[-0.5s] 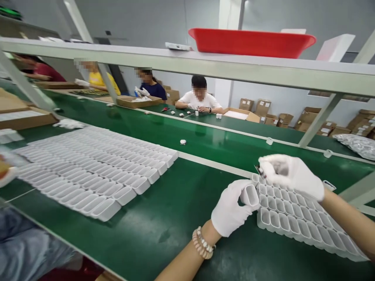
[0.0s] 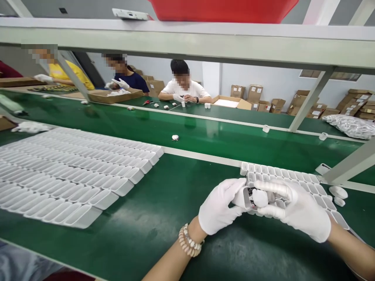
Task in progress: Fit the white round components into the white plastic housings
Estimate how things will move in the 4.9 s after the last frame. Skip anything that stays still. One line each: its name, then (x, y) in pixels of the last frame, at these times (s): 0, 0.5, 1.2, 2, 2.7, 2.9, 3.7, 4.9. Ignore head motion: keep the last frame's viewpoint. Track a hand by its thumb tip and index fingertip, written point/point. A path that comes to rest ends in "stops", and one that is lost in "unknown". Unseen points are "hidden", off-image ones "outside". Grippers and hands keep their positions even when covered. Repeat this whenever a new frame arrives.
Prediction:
white plastic housing: (242, 198) (241, 193) (247, 198) (277, 222) (347, 179) (327, 174) outside outside
white plastic housing: (244, 168) (244, 168) (244, 168) (244, 168) (244, 168) (244, 168) (239, 169) (267, 166)
white round component: (175, 137) (175, 137) (175, 137) (175, 137) (175, 137) (175, 137) (175, 137) (316, 171)
left hand: (247, 204)/(247, 181) (243, 201)/(245, 181) (246, 205)/(249, 186) (249, 216)/(252, 202) (245, 183)/(241, 167) (249, 175)/(248, 169) (241, 172)/(244, 168) (274, 166)/(315, 150)
right hand: (259, 206)/(249, 187) (257, 206)/(249, 187) (250, 210)/(247, 197) (259, 223)/(260, 230) (280, 158)/(286, 167) (278, 157)/(283, 167) (236, 146)/(236, 144) (302, 182)/(307, 158)

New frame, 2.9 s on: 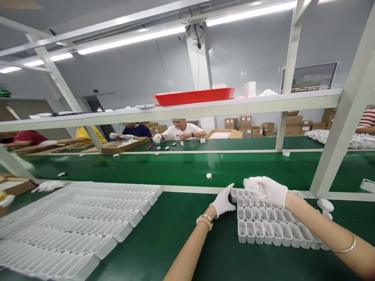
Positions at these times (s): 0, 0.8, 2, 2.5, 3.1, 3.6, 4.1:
white plastic housing: (251, 186) (331, 176) stops
white plastic housing: (234, 194) (227, 195) (234, 187) stops
white round component: (209, 176) (209, 176) (252, 186) (248, 186) (247, 187) stops
left hand: (234, 200)/(235, 194) (225, 198)/(229, 194) (230, 186)/(241, 172) (230, 185)/(239, 172) (229, 186)/(239, 174) (231, 188)/(239, 174) (233, 189)/(241, 173)
right hand: (248, 179)/(254, 186) (225, 174)/(226, 172) (251, 195)/(248, 177) (250, 192)/(246, 179) (249, 192)/(243, 185) (249, 186)/(240, 177) (244, 191)/(241, 177)

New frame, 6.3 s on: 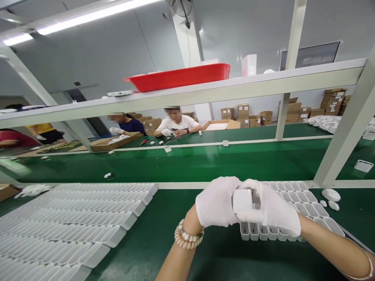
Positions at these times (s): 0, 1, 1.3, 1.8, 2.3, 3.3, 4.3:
white plastic housing: (243, 201) (255, 170) (259, 176) (277, 173) stops
white plastic housing: hidden (241, 187) (240, 187) (225, 184) (225, 185) (226, 189) (229, 189)
left hand: (247, 192)/(242, 187) (235, 191)/(236, 181) (239, 194)/(241, 192) (226, 179)/(228, 179) (225, 180)/(227, 180) (220, 193)/(222, 192) (220, 194)/(223, 197)
right hand: (236, 213)/(235, 198) (250, 164)/(248, 161) (248, 169)/(248, 163) outside outside outside (233, 274)/(227, 275)

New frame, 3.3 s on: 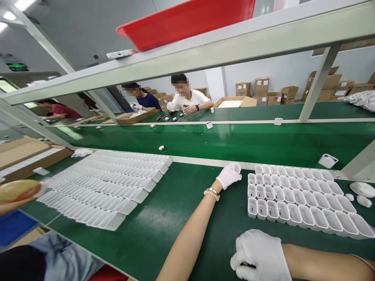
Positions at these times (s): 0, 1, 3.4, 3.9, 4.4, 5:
white plastic housing: (236, 169) (238, 169) hidden hidden (210, 145) (240, 181)
white round component: (162, 148) (162, 148) (162, 148) (162, 158) hidden hidden
right hand: (240, 271)/(244, 278) (237, 245)/(232, 244) (198, 150)/(202, 147) (194, 147)/(198, 146) (205, 144)/(212, 125) (256, 195)/(246, 173)

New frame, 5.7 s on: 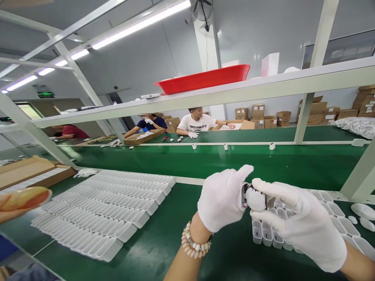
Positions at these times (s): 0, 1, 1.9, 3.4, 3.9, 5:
white plastic housing: (244, 196) (250, 199) (258, 194) (253, 198) (256, 197) (257, 204)
left hand: (244, 190)/(251, 169) (251, 192)/(257, 173) (248, 193)/(254, 169) (253, 203)/(265, 172) (250, 201)/(268, 174) (256, 199)/(260, 168)
right hand: (258, 205)/(250, 189) (257, 205)/(249, 199) (257, 201)/(253, 172) (255, 198)/(253, 193) (263, 210)/(251, 188) (261, 211)/(259, 163)

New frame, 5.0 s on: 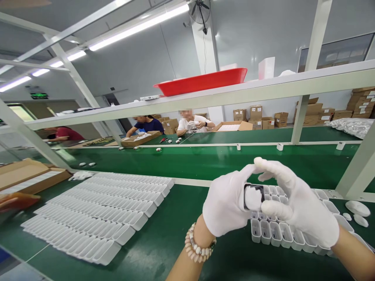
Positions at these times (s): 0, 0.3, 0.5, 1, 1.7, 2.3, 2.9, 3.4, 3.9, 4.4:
white plastic housing: (253, 197) (261, 204) (267, 208) (263, 190) (255, 192) (259, 174) (271, 174) (281, 174) stops
white round component: (253, 197) (259, 201) (262, 206) (248, 192) hidden hidden hidden hidden hidden hidden
white plastic housing: hidden hidden hidden hidden hidden (252, 200) (252, 200) (249, 198) (240, 192) (237, 190)
left hand: (254, 197)/(257, 167) (267, 206)/(274, 180) (268, 211)/(284, 184) (259, 191)/(249, 160) (260, 205)/(252, 182) (248, 180)/(245, 173) (247, 192)/(247, 191) (243, 201)/(247, 198) (247, 190)/(249, 190) (237, 185)/(240, 184)
right hand: (258, 207)/(255, 162) (254, 218)/(239, 177) (252, 214)/(240, 168) (247, 209)/(254, 169) (250, 186)/(247, 187) (257, 169)/(259, 161) (256, 177)/(257, 177) outside outside outside

